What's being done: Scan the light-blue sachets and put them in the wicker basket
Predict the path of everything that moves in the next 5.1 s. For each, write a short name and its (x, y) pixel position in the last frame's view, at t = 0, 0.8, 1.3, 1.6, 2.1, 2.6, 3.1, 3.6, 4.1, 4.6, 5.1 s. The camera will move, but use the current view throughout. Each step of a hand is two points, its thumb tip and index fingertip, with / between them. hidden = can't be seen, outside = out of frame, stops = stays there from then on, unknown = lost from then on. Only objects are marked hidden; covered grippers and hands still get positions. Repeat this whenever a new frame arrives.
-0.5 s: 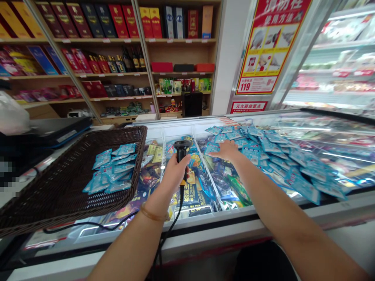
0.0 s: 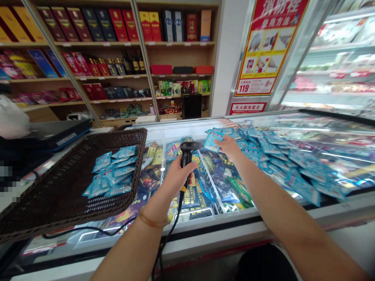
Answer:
black handheld barcode scanner: (187, 154) (198, 156) (198, 155) (169, 147) (118, 155) (169, 148) (172, 153) (175, 154) (177, 156) (180, 154) (184, 155)
light-blue sachet: (213, 142) (214, 136) (213, 136) (188, 135) hidden hidden hidden hidden hidden hidden hidden
light-blue sachet: hidden hidden hidden hidden hidden hidden hidden hidden (207, 153) (203, 148) (212, 143)
left hand: (198, 161)/(192, 162) (205, 169)/(200, 168) (207, 169)/(202, 167) (182, 150)/(176, 156) (133, 152)/(130, 160) (180, 148)/(174, 154) (183, 156)/(178, 161) (185, 158)/(180, 161) (187, 159)/(181, 163) (190, 160)/(184, 163) (193, 163)/(188, 164)
right hand: (211, 139)/(216, 139) (214, 135)/(215, 136) (213, 134)/(217, 138) (187, 132)/(192, 134) (148, 139)/(156, 129) (216, 150)/(222, 143) (217, 151)/(224, 145) unknown

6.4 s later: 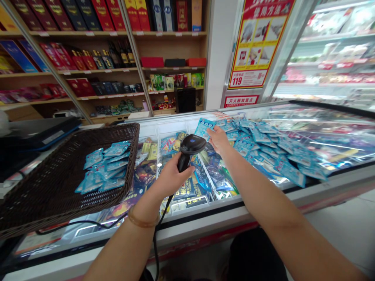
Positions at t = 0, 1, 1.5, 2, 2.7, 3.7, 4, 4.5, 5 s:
black handheld barcode scanner: (188, 151) (121, 145) (168, 138) (170, 143) (168, 144) (172, 145) (173, 145) (182, 145) (187, 149)
light-blue sachet: hidden hidden hidden (229, 138) (210, 140) (205, 141) (205, 139) (201, 132) (202, 131)
left hand: (197, 168)/(191, 163) (135, 142)/(132, 150) (178, 140)/(173, 146) (180, 146)/(175, 151) (179, 147)/(174, 152) (183, 148)/(177, 152) (183, 149)/(178, 153) (193, 154)/(187, 158) (196, 162)/(189, 161)
right hand: (202, 127)/(204, 127) (145, 131)/(148, 128) (216, 143)/(221, 133) (231, 148)/(233, 139) (211, 144)/(203, 139) (202, 144)/(202, 140) (205, 142)/(205, 135) (203, 129)/(205, 132) (202, 127)/(205, 132)

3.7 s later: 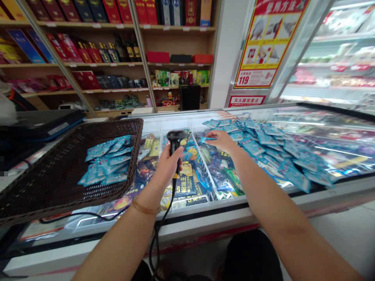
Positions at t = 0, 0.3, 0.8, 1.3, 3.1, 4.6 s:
black handheld barcode scanner: (175, 142) (176, 142) (186, 143) (190, 147) (82, 145) (187, 140)
light-blue sachet: (208, 140) (209, 138) (205, 131) (206, 130) hidden hidden
left hand: (186, 146)/(180, 150) (186, 147)/(181, 151) (197, 153)/(190, 156) (199, 161)/(192, 160) (95, 139)/(95, 147) (197, 142)/(191, 147)
right hand: (205, 142)/(205, 139) (209, 141)/(209, 134) (207, 127)/(209, 130) (207, 126)/(209, 130) unknown

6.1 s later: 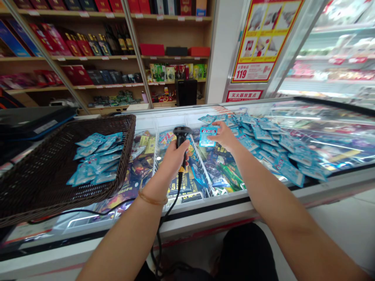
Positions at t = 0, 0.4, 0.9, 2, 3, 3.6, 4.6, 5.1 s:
black handheld barcode scanner: (181, 137) (181, 137) (181, 137) (198, 140) (76, 141) (163, 130) (168, 138) (178, 136)
light-blue sachet: (208, 136) (208, 135) (205, 138) (214, 123) hidden hidden hidden hidden
light-blue sachet: hidden hidden hidden hidden hidden hidden (203, 149) (206, 130)
left hand: (190, 141)/(186, 146) (189, 140)/(186, 145) (191, 141)/(186, 145) (207, 154)/(201, 152) (94, 135)/(94, 145) (173, 128)/(169, 137) (179, 138)/(173, 145) (186, 142)/(181, 151)

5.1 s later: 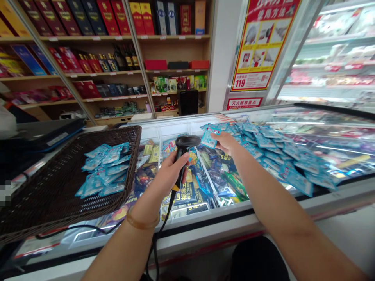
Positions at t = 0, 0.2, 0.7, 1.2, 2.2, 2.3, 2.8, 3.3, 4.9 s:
black handheld barcode scanner: (184, 148) (187, 149) (191, 153) (190, 154) (70, 155) (85, 151) (167, 143) (170, 147) (193, 155)
light-blue sachet: hidden hidden hidden hidden hidden hidden hidden (197, 139) (205, 135)
left hand: (191, 153)/(187, 161) (195, 156)/(190, 162) (200, 164)/(195, 164) (200, 164)/(195, 165) (82, 146)/(86, 158) (97, 144)/(100, 155) (176, 142)/(173, 150) (178, 147)/(176, 155) (200, 168)/(193, 170)
right hand: (207, 134)/(210, 135) (207, 131)/(210, 134) (208, 129)/(208, 134) (209, 131)/(209, 134) (133, 132)/(136, 131) (142, 132)/(145, 129) (200, 135)/(203, 128) (197, 139)/(196, 137) (206, 134)/(207, 135)

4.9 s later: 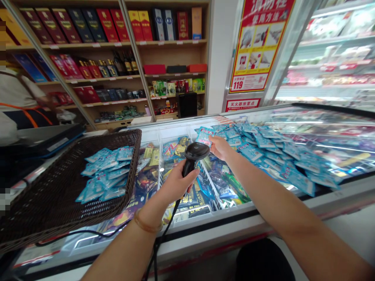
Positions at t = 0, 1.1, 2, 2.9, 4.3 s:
black handheld barcode scanner: (193, 158) (76, 165) (164, 152) (174, 153) (190, 159)
light-blue sachet: hidden hidden hidden (207, 144) (202, 136)
left hand: (201, 170)/(194, 172) (89, 158)/(93, 170) (172, 152)/(169, 159) (184, 158)/(179, 162) (201, 172)/(193, 170)
right hand: (206, 136)/(207, 137) (127, 137)/(128, 129) (207, 147)/(210, 145) (206, 141)/(208, 138) (200, 134)/(206, 137)

